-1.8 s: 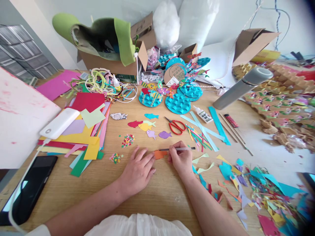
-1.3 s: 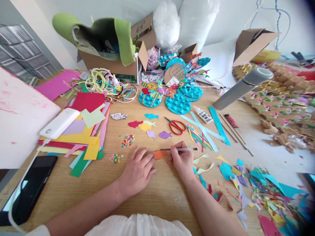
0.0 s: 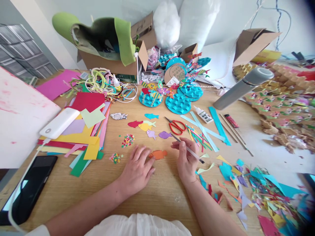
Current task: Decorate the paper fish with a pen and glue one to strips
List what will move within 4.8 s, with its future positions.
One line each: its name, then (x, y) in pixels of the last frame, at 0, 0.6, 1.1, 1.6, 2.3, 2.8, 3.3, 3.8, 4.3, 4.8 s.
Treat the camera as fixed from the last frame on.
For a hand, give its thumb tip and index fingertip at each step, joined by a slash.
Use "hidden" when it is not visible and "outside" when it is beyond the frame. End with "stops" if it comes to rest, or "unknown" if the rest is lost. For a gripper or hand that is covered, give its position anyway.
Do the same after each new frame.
pen with black tip: (187, 148) (181, 148) (180, 150) (171, 151) (170, 148) (170, 147) (176, 145) (171, 149) (170, 151) (179, 154)
orange paper fish: (159, 155) (159, 155) (158, 154) (152, 144) (156, 149) (158, 150) (164, 152) (164, 145) stops
left hand: (153, 167)/(155, 160) (153, 166)/(155, 159) (155, 169)/(158, 161) (151, 161)/(151, 153) (154, 167)/(156, 155) (154, 166)/(157, 155) (154, 167)/(156, 156) (154, 166)/(156, 155) (153, 164)/(155, 154) (151, 160)/(151, 149)
right hand: (183, 142)/(180, 140) (172, 145)/(171, 141) (172, 146)/(171, 143) (165, 148)/(162, 147) (164, 147)/(162, 145) (170, 151)/(162, 143) (173, 149)/(167, 142) (169, 150)/(163, 148) (169, 150)/(161, 147) (174, 150)/(168, 146)

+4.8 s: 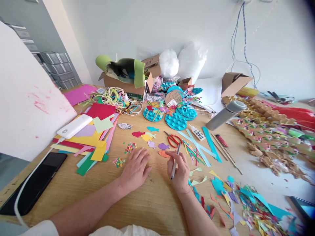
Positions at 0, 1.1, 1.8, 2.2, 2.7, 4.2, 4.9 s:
pen with black tip: (176, 161) (180, 160) (171, 162) (164, 163) (162, 161) (165, 160) (166, 160)
light purple paper fish: (151, 144) (151, 154) (151, 157) stops
left hand: (150, 167)/(152, 157) (153, 163)/(155, 155) (152, 169)/(155, 161) (150, 165)/(151, 159) (152, 168)/(153, 163) stops
right hand: (172, 159)/(167, 154) (175, 157)/(170, 154) (167, 158)/(163, 156) (161, 162)/(157, 161) (160, 160)/(154, 157) (159, 157)/(162, 161) (160, 156)/(163, 161)

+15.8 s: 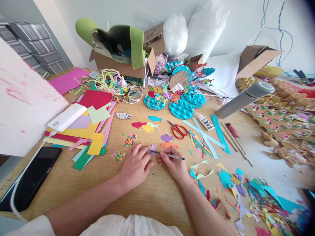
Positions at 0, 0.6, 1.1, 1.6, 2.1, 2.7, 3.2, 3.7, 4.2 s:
pen with black tip: (167, 155) (167, 155) (170, 155) (177, 154) (174, 154) (168, 154) (168, 154) (170, 153) (177, 152)
right hand: (160, 152)/(164, 156) (160, 152)/(163, 156) (163, 152)/(166, 156) (170, 150)/(170, 149) (164, 151)/(165, 151) (159, 152)/(160, 153) (159, 152)/(160, 153) (162, 151)/(162, 153) (169, 149)/(169, 151)

